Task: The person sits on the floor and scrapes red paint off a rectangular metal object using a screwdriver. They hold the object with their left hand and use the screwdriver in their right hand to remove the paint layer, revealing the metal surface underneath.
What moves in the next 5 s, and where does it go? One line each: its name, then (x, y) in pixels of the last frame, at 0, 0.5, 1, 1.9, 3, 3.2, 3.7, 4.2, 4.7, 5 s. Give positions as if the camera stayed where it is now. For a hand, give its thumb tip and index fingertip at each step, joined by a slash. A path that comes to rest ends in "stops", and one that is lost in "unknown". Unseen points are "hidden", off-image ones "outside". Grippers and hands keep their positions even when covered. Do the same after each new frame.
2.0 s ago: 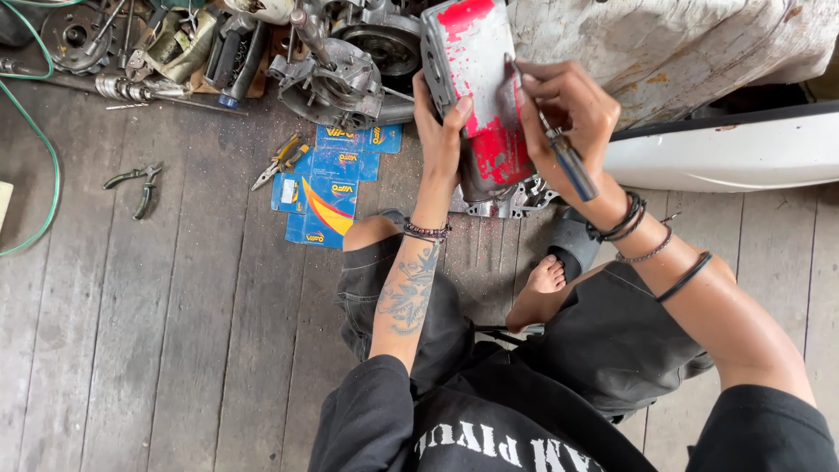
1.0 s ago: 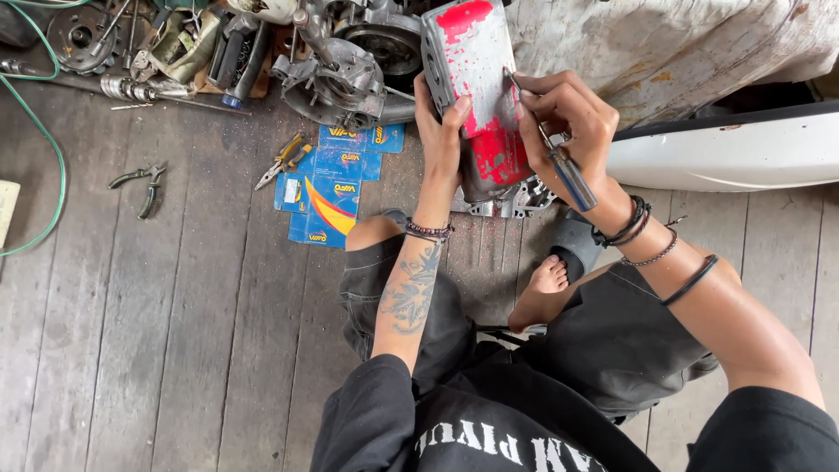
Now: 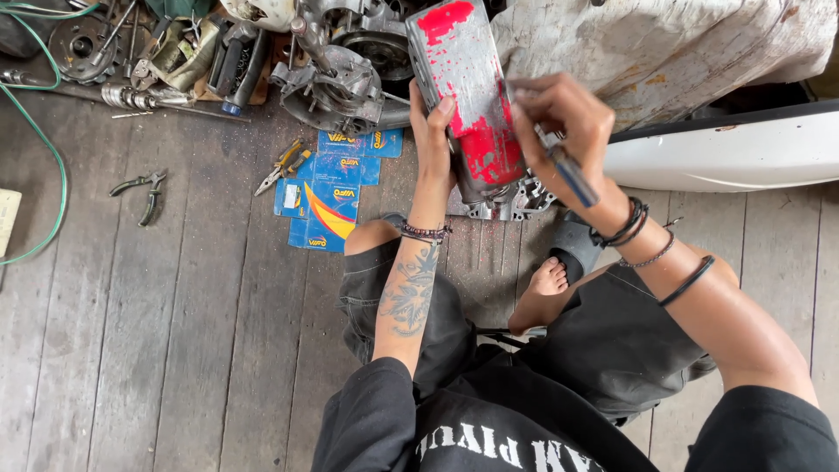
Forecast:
metal casing with chipped red paint: (465, 94) (478, 95) (540, 141) (684, 166) (710, 186) (710, 185) (713, 183) (716, 185) (723, 188) (742, 201)
screwdriver with blue and amber handle: (554, 148) (632, 71) (576, 142) (760, 179) outside outside outside outside outside outside
left hand: (448, 103)/(440, 74) (456, 99)/(456, 84) (509, 126)/(467, 86) (656, 239)/(677, 152) (686, 234)/(682, 169) (679, 237)/(685, 162) (693, 253)/(712, 178) (722, 267)/(756, 167) (731, 258)/(754, 146) (725, 255)/(755, 172)
right hand: (518, 100)/(526, 118) (599, 73)/(579, 67) (575, 159)/(582, 175) (739, 186)/(751, 210) (830, 262)/(804, 265) (824, 261)/(797, 263) (824, 257)/(796, 261) (830, 259)/(805, 266) outside/(812, 269) outside/(820, 277)

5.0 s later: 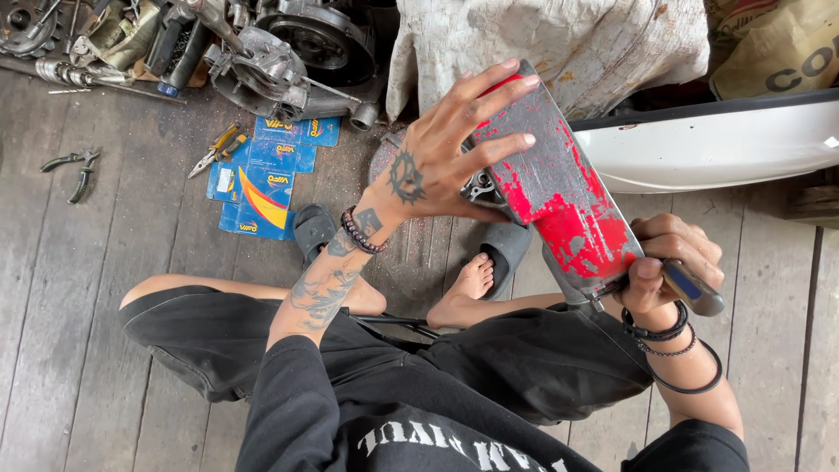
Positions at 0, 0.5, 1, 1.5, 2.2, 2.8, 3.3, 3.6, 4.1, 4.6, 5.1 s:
metal casing with chipped red paint: (551, 177) (545, 181) (543, 183) (547, 137) (452, 87) (413, 11) (375, 13) (378, 2) (396, 32) (411, 59) (419, 59)
screwdriver with blue and amber handle: (670, 270) (665, 268) (657, 269) (650, 254) (565, 185) (485, 56) (412, 105) (414, 52) (428, 66) (441, 131) (460, 153)
left hand: (527, 228)/(531, 141) (511, 217)/(518, 144) (512, 213)/(504, 148) (493, 185)/(505, 85) (408, 94)/(430, 45) (379, 44)/outside (353, 63)/outside (355, 31)/outside (385, 60)/outside (392, 94)/outside (388, 107)/(366, 15)
right hand: (649, 255)/(641, 260) (642, 253)/(634, 262) (635, 256)/(631, 261) (620, 235)/(616, 245) (548, 160)/(540, 147) outside (362, 29)/(393, 38) outside/(395, 5) outside/(411, 10) (410, 62)/(437, 43) (431, 90)/(451, 91)

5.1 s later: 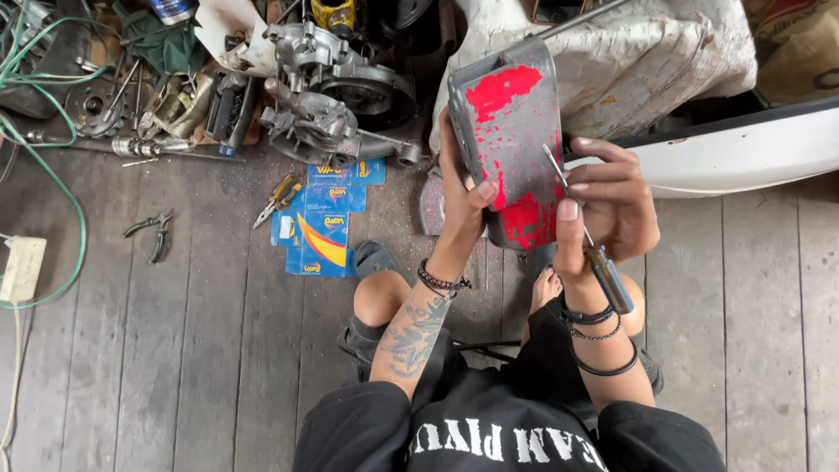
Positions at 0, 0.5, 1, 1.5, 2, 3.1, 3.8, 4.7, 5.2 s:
metal casing with chipped red paint: (511, 144) (482, 133) (460, 129) (461, 131) (467, 112) (460, 107) (470, 103) stops
screwdriver with blue and amber handle: (590, 244) (565, 226) (550, 231) (548, 215) (554, 183) (539, 186) (537, 182) (541, 181) (524, 173)
left hand: (493, 192)/(454, 107) (456, 182)/(426, 105) (451, 183)/(401, 99) (434, 175)/(408, 105) (459, 141)/(419, 64) (457, 140)/(412, 60) (435, 123)/(423, 63) (437, 108)/(428, 68) (434, 100)/(426, 74)
right hand: (563, 199)/(568, 188) (538, 167)/(538, 156) (498, 175)/(514, 170) (491, 157)/(511, 151) (503, 129)/(516, 137) (492, 127)/(507, 142) (479, 130)/(495, 145) (474, 139)/(498, 154) (467, 130)/(481, 142)

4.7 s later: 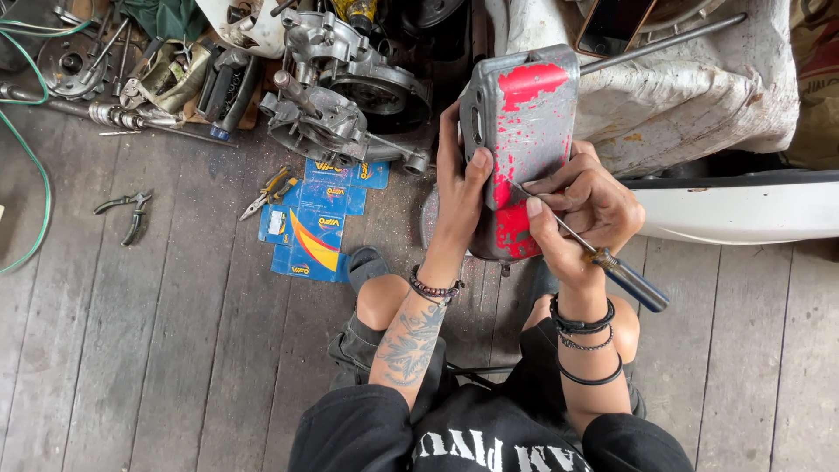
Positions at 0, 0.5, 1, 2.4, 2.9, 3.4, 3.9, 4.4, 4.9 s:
metal casing with chipped red paint: (520, 151) (511, 149) (507, 146) (508, 148) (496, 137) (510, 143) (510, 139) (512, 140) (505, 139)
screwdriver with blue and amber handle: (596, 254) (574, 238) (568, 242) (567, 246) (580, 227) (608, 218) (595, 215) (575, 239) (575, 231)
left hand: (483, 149)/(473, 95) (479, 136)/(468, 99) (467, 130)/(467, 104) (469, 127)/(470, 103) (446, 119)/(457, 97) (461, 115)/(468, 95) (462, 117)/(463, 96) (463, 116)/(465, 95) (454, 121)/(466, 99)
right hand: (525, 195)/(547, 212) (515, 179)/(527, 193) (507, 183)/(520, 198) (503, 187)/(519, 202) (503, 191)/(510, 186) (534, 185)/(552, 187) (521, 181)/(541, 184) (519, 184)/(536, 175) (519, 193)/(526, 187)

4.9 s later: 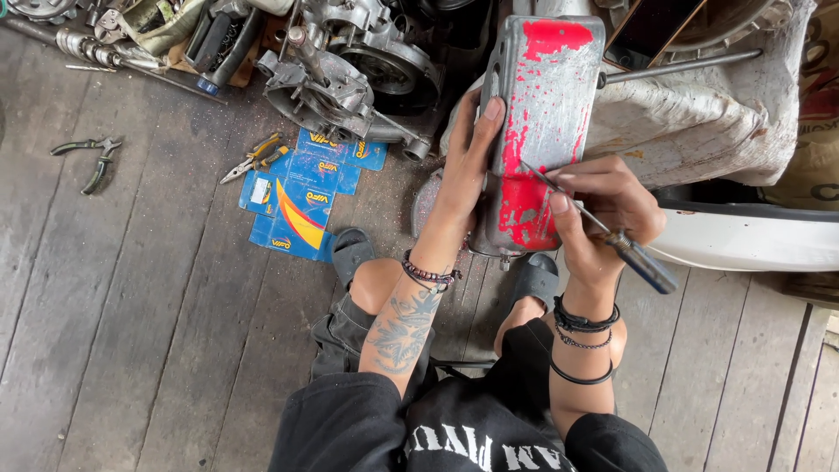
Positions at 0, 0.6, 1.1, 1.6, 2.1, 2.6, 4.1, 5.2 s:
screwdriver with blue and amber handle: (611, 236) (608, 250) (601, 243) (627, 232) (625, 236) (622, 250) (623, 238) (621, 239)
left hand: (496, 106)/(505, 86) (511, 118)/(501, 81) (510, 119)/(491, 78) (496, 109)/(501, 85) (500, 110)/(502, 83) (501, 110)/(502, 81) (512, 114)/(499, 81) (506, 101)/(502, 80)
right hand: (559, 190)/(563, 185) (553, 203)/(579, 222) (546, 199)/(575, 220) (577, 180)/(587, 200) (581, 184)/(588, 204) (593, 239)/(551, 207) (574, 187)/(587, 211) (573, 183)/(572, 216)

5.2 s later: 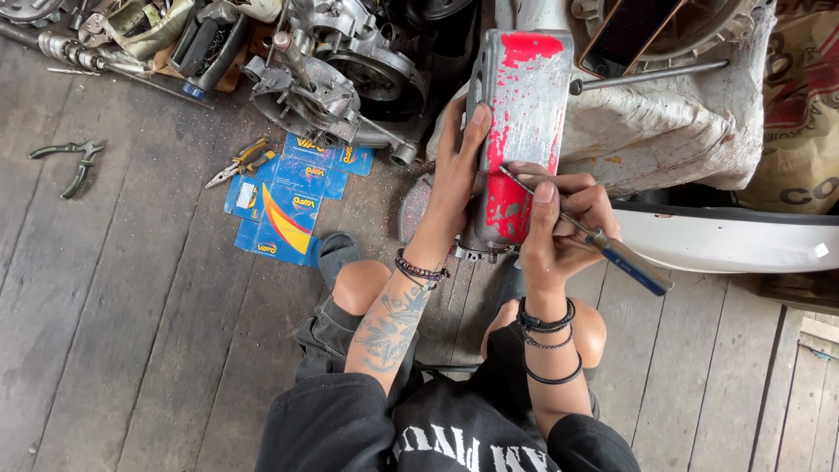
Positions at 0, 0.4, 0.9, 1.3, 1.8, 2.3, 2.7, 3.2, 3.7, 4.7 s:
screwdriver with blue and amber handle: (593, 236) (582, 228) (584, 236) (583, 223) (589, 226) (589, 213) (563, 209) (598, 214) (576, 206) (590, 212)
left hand: (483, 105)/(481, 86) (491, 108)/(481, 88) (483, 106)/(483, 91) (481, 106)/(478, 89) (483, 105)/(489, 98) (494, 109)/(498, 100) (494, 115)/(490, 100) (478, 109)/(476, 88) (493, 116)/(484, 95) (488, 110)/(486, 91)
right hand: (547, 183)/(547, 215) (543, 178)/(544, 208) (553, 184)/(547, 212) (546, 173)/(544, 203) (550, 176)/(549, 209) (546, 167)/(541, 197) (519, 170)/(520, 204) (550, 169)/(547, 195) (525, 165)/(536, 193) (545, 169)/(543, 197)

